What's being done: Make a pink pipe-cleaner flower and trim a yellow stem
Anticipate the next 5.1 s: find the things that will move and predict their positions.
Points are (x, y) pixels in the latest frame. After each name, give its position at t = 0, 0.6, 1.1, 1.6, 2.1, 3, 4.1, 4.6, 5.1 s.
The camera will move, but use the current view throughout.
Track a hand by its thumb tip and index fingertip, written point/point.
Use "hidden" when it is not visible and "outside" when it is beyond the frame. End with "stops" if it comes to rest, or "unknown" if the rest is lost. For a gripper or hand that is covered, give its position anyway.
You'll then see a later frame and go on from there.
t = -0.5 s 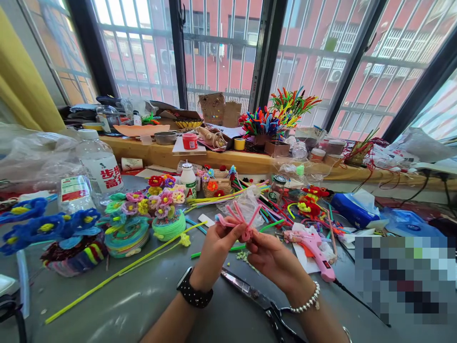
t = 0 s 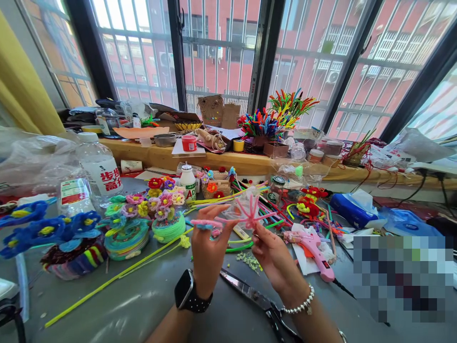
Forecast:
pink pipe-cleaner flower: (251, 219) (241, 220) (246, 228) (242, 225) (244, 225) (244, 227) (242, 223) (243, 225) (242, 228)
left hand: (235, 223)/(229, 214) (240, 222)/(240, 225) (246, 225)/(247, 234) (243, 223)/(242, 233) (245, 225)/(244, 233) (245, 229)/(243, 233) (241, 225)/(241, 229) (246, 230)/(244, 233) (243, 235)/(246, 230)
right hand: (258, 224)/(255, 227) (247, 231)/(243, 230) (257, 226)/(259, 226) (254, 236)/(247, 234) (250, 240)/(244, 241) (255, 239)/(247, 233) (253, 233)/(251, 231) (253, 238)/(246, 232) (249, 233)/(249, 243)

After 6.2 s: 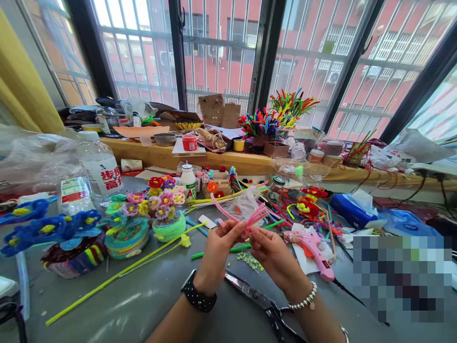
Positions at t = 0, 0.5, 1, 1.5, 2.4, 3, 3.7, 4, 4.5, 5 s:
pink pipe-cleaner flower: (247, 224) (247, 225) (246, 227) (250, 231) (248, 229) (253, 238) (251, 229) (246, 226) stops
left hand: (245, 225)/(243, 231) (247, 225)/(245, 231) (252, 229)/(249, 230) (249, 230)/(249, 236) (246, 227)/(244, 234) (257, 241)/(252, 250) (250, 228)/(250, 236) (244, 224)/(245, 229) (246, 224)/(244, 231) (246, 225)/(245, 234)
right hand: (253, 230)/(251, 239) (253, 230)/(251, 234) (259, 224)/(256, 229) (260, 227)/(260, 233) (258, 237)/(252, 235) (258, 226)/(257, 233) (261, 225)/(263, 224) (256, 232)/(250, 229) (257, 234)/(250, 230) (254, 237)/(245, 234)

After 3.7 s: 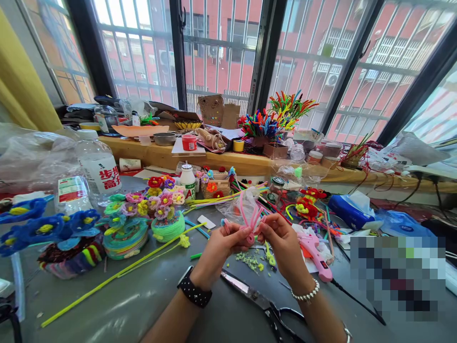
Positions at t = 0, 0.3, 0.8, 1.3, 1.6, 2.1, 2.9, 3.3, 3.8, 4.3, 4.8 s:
pink pipe-cleaner flower: (251, 230) (246, 226) (246, 226) (246, 226) (247, 225) (247, 227) (255, 226) (247, 221) (247, 224) (248, 224) (251, 225)
left hand: (250, 228)/(250, 237) (245, 224)/(245, 230) (246, 225)/(244, 231) (246, 226)/(245, 234) (246, 224)/(246, 232) (249, 227)/(245, 235) (247, 235)/(255, 236) (245, 226)/(244, 230) (247, 225)/(243, 234) (244, 227)/(242, 235) (243, 235)/(247, 235)
right hand: (261, 226)/(263, 225) (256, 233)/(250, 230) (257, 234)/(250, 230) (254, 237)/(245, 235) (258, 233)/(249, 226) (257, 237)/(251, 234) (253, 233)/(256, 239) (254, 231)/(250, 237) (254, 235)/(248, 231) (252, 238)/(248, 237) (251, 232)/(252, 242)

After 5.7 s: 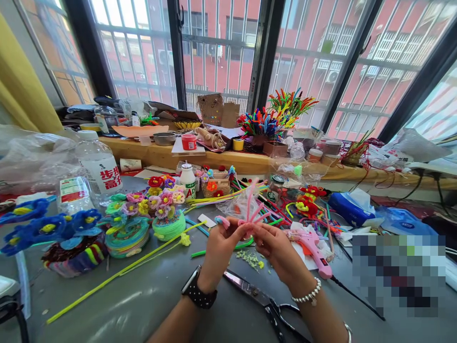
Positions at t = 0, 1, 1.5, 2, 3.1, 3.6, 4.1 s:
pink pipe-cleaner flower: (250, 222) (253, 224) (253, 233) (251, 228) (250, 229) (248, 230) (246, 231)
left hand: (249, 226)/(247, 228) (255, 232)/(255, 238) (259, 242)/(256, 248) (254, 232)/(254, 236) (249, 228)/(251, 230) stops
right hand: (254, 227)/(251, 234) (254, 226)/(254, 234) (253, 230)/(257, 245) (260, 224)/(257, 228) (263, 224)/(259, 228) (259, 229)/(255, 227) (255, 236)/(246, 233)

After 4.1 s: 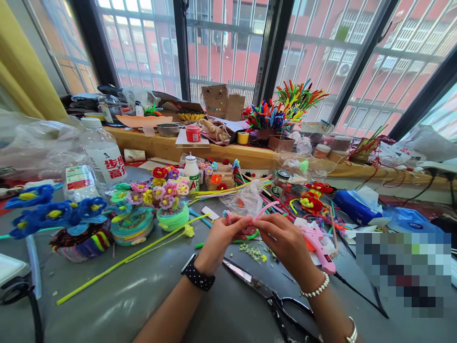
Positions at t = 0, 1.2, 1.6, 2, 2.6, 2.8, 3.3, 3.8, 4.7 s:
pink pipe-cleaner flower: (251, 224) (252, 222) (253, 222) (256, 219) (250, 217) (253, 218) (255, 216) (263, 220) (256, 225)
left hand: (252, 219)/(253, 225) (252, 221)/(253, 223) (254, 223)/(252, 222) (252, 228)/(257, 225) (251, 217)/(250, 219) (255, 221)/(253, 223) (250, 224)/(252, 224) (254, 229)/(260, 226) (260, 227)/(258, 231)
right hand: (260, 230)/(250, 226) (266, 225)/(255, 223) (264, 226)/(256, 225) (258, 225)/(261, 230) (265, 222)/(260, 214) (262, 226)/(254, 221) (258, 225)/(257, 228) (263, 226)/(265, 233) (263, 223)/(260, 229)

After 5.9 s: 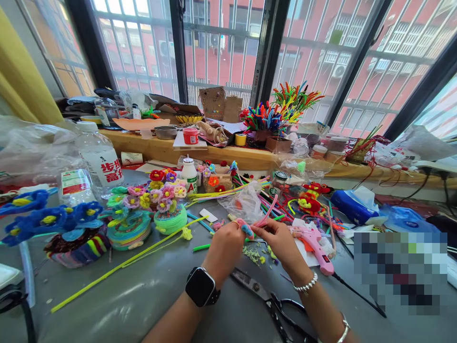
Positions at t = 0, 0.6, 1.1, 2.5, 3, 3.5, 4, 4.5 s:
left hand: (240, 234)/(245, 237) (250, 230)/(252, 231) (254, 226)/(249, 223) (251, 220)/(250, 227) (257, 228)/(256, 233) (256, 226)/(257, 230) (252, 223)/(256, 224) (250, 221)/(252, 223)
right hand: (252, 227)/(251, 233) (258, 221)/(258, 228) (261, 220)/(262, 228) (266, 219)/(265, 217) (264, 218)/(263, 225) (263, 218)/(261, 226) (265, 218)/(267, 218) (259, 227)/(251, 222)

